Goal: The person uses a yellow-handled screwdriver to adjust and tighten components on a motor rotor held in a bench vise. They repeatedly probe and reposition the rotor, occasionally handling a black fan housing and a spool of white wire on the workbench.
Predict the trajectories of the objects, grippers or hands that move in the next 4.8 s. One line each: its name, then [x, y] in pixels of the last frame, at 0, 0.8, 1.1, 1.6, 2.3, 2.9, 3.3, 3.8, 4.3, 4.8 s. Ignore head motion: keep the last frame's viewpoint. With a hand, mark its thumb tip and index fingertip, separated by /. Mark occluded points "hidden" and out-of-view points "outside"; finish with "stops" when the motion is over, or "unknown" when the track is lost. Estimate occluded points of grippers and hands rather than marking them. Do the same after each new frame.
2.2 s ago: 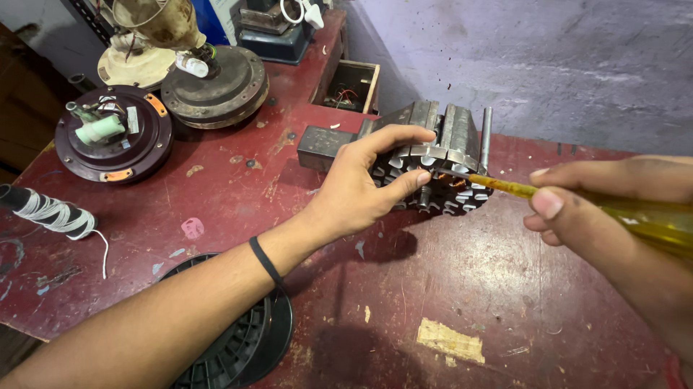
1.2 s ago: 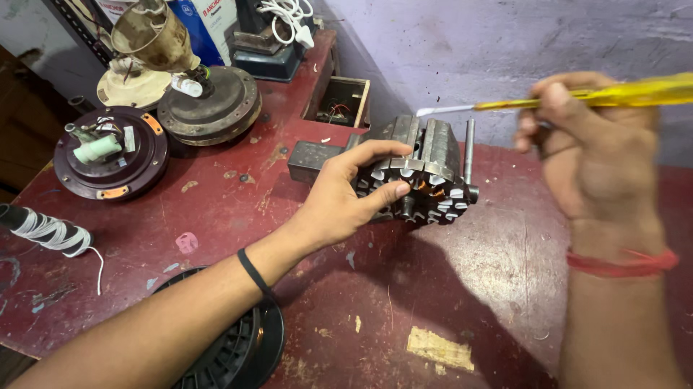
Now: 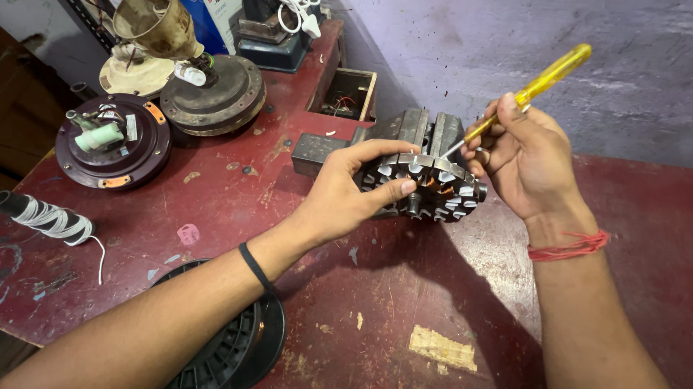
yellow-handled screwdriver: [520, 100] [516, 93] [513, 96] [516, 93] [519, 94] [582, 88] [534, 104] [445, 122] [512, 113] [533, 109]
left hand: [412, 188]/[416, 153] [415, 186]/[415, 155] [415, 187]/[415, 156] [414, 186]/[414, 155] [416, 187]/[417, 154] [399, 191]/[403, 145] [402, 193]/[401, 143] [403, 191]/[409, 154] [402, 190]/[414, 150] [409, 185]/[416, 144]
right hand: [511, 97]/[491, 115] [474, 116]/[474, 121] [477, 114]/[477, 117] [474, 116]/[474, 118] [474, 115]/[477, 119] [518, 99]/[527, 112] [445, 137]/[468, 141] [402, 166]/[414, 150] [446, 141]/[452, 140] [450, 141]/[472, 133]

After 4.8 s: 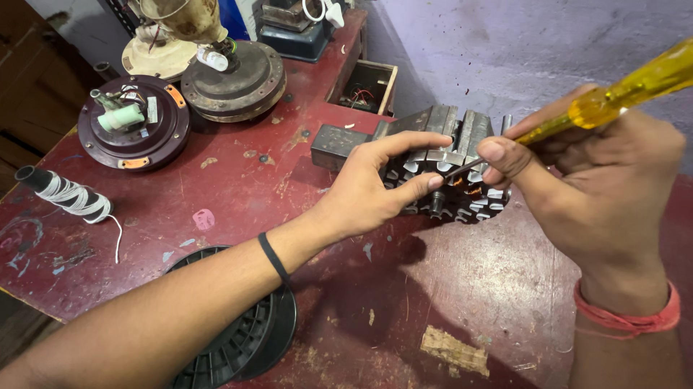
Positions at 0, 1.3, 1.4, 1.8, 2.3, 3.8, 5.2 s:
yellow-handled screwdriver: [588, 109] [579, 140] [580, 134] [603, 115] [566, 107] [576, 128] [560, 141]
right hand: [492, 139]/[516, 132] [485, 151]/[505, 156] [485, 149]/[503, 156] [491, 141]/[515, 138] [470, 133]/[493, 133] [471, 144]/[504, 148] [463, 158]/[492, 166]

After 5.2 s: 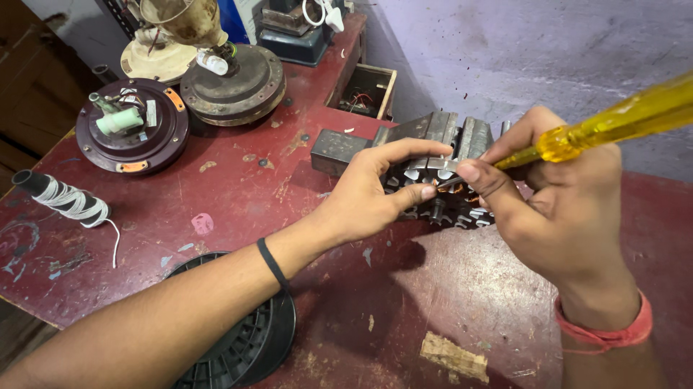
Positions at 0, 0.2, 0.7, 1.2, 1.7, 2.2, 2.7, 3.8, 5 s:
yellow-handled screwdriver: [560, 144] [593, 126] [583, 142] [592, 140] [614, 107] [593, 111] [596, 110] [608, 109] [683, 83]
left hand: [432, 192]/[447, 151] [434, 189]/[449, 151] [441, 190]/[448, 149] [441, 188]/[449, 147] [438, 188]/[445, 150] [437, 189]/[443, 152] [438, 189]/[444, 152] [439, 189]/[442, 146] [418, 173]/[397, 187]
right hand: [463, 161]/[492, 169] [486, 142]/[508, 152] [485, 158]/[509, 159] [488, 161]/[509, 161] [535, 119]/[545, 130] [530, 121]/[535, 134] [531, 126]/[536, 133] [531, 126]/[541, 132] [632, 118]/[599, 133]

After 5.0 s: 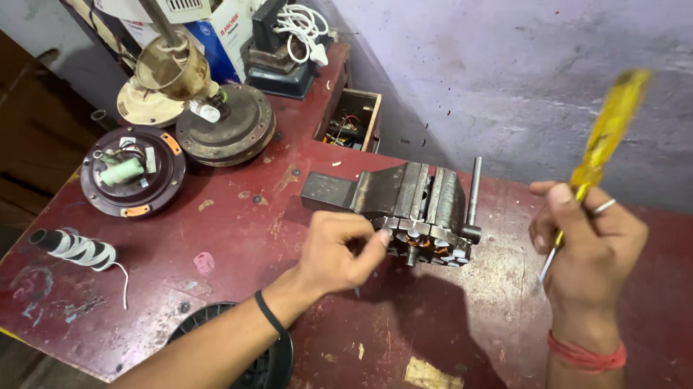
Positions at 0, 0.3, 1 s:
yellow-handled screwdriver: [587, 175] [504, 260] [454, 353]
left hand: [385, 236]/[369, 245] [395, 257]/[371, 264] [406, 367]/[380, 359]
right hand: [560, 187]/[538, 196] [490, 266]/[495, 261] [450, 286]/[451, 255]

